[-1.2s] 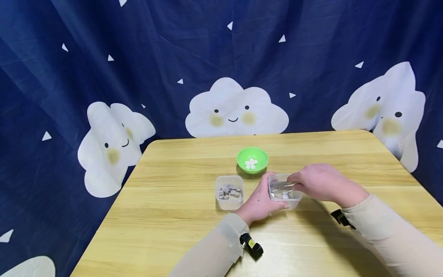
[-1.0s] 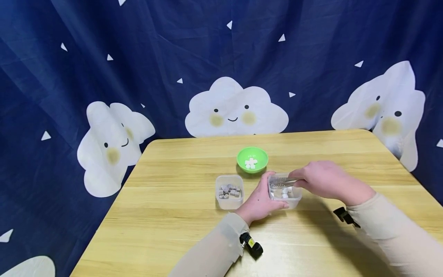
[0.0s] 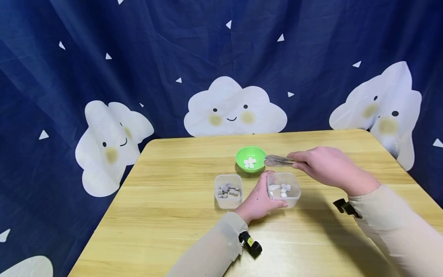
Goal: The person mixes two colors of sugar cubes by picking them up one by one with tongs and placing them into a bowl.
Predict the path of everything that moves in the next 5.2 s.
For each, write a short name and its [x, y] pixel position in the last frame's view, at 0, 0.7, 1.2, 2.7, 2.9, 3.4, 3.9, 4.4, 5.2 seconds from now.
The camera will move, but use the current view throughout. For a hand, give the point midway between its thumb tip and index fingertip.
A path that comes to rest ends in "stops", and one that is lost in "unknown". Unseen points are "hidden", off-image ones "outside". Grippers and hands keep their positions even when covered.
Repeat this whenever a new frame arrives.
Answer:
metal tongs: [283, 161] [277, 157] [278, 157] [287, 186] [286, 183] [292, 183] [287, 183] [289, 184] [289, 167]
right hand: [290, 163] [282, 160] [283, 162] [294, 190] [293, 187] [299, 185] [296, 187] [298, 188] [297, 171]

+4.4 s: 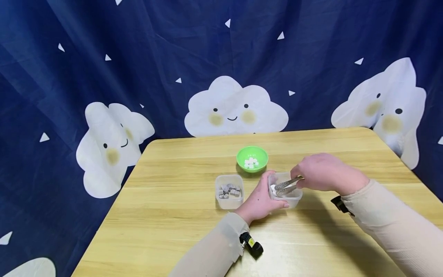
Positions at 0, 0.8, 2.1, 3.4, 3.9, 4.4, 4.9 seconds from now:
metal tongs: [290, 184] [290, 167] [281, 158] [291, 183] [288, 185] [295, 172] [286, 158]
white sugar cube: hidden hidden hidden hidden hidden [276, 175] [267, 158]
right hand: [300, 188] [298, 171] [286, 161] [300, 188] [298, 189] [302, 175] [294, 161]

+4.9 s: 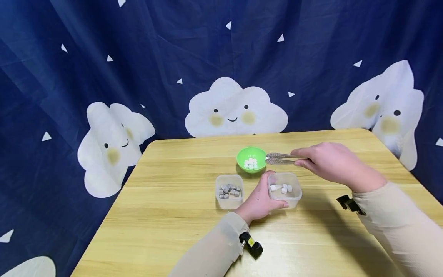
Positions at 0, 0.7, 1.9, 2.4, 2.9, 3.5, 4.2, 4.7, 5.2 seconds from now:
metal tongs: [286, 158] [279, 157] [290, 165] [293, 179] [289, 183] [286, 184] [291, 177] [285, 160] [280, 154]
white sugar cube: hidden hidden hidden hidden hidden hidden [272, 181] [266, 161] [264, 153]
right hand: [294, 161] [284, 161] [296, 166] [299, 180] [295, 186] [293, 185] [300, 178] [295, 163] [287, 156]

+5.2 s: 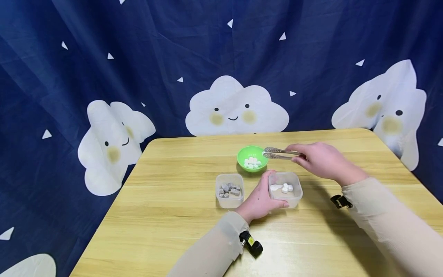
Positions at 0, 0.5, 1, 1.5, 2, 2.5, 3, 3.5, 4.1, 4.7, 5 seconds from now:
metal tongs: [281, 153] [279, 155] [281, 157] [292, 159] [300, 178] [291, 184] [290, 185] [283, 182] [291, 180] [285, 160] [280, 156]
white sugar cube: [265, 152] [259, 162] [259, 162] [259, 162] hidden hidden hidden hidden hidden hidden hidden
right hand: [288, 155] [283, 156] [288, 158] [301, 161] [308, 179] [303, 185] [301, 181] [294, 183] [302, 182] [294, 161] [289, 158]

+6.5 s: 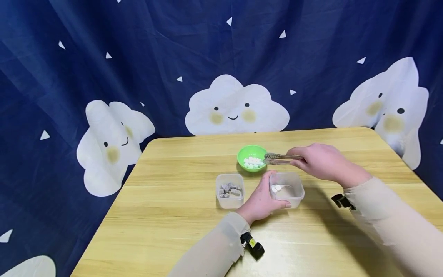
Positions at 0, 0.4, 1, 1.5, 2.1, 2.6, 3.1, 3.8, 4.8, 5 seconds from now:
metal tongs: [282, 158] [293, 167] [291, 185] [291, 181] [287, 161] [279, 155] [279, 155] [296, 172] [289, 183] [289, 173]
white sugar cube: hidden hidden hidden [274, 185] [267, 161] [263, 154] [263, 161] [263, 161] hidden hidden
right hand: [289, 160] [302, 168] [300, 189] [300, 183] [297, 164] [287, 158] [287, 159] [306, 174] [301, 185] [299, 174]

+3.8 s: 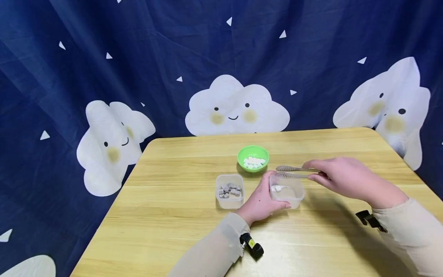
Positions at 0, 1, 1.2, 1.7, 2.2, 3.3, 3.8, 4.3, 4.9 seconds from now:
metal tongs: [296, 172] [288, 183] [289, 174] [274, 154] [274, 152] [253, 174] [234, 184] [233, 185] [244, 159]
white sugar cube: hidden hidden [272, 176] [261, 152] [253, 155] [253, 155] [253, 155] [253, 155] hidden
gray-brown sugar cube: hidden hidden hidden hidden hidden hidden hidden [221, 185] [229, 157]
left hand: [284, 188] [283, 189] [283, 188] [283, 189] [282, 187] [226, 181] [227, 187] stops
right hand: [305, 175] [301, 186] [298, 175] [283, 156] [280, 155] [262, 177] [242, 187] [240, 190] [251, 163]

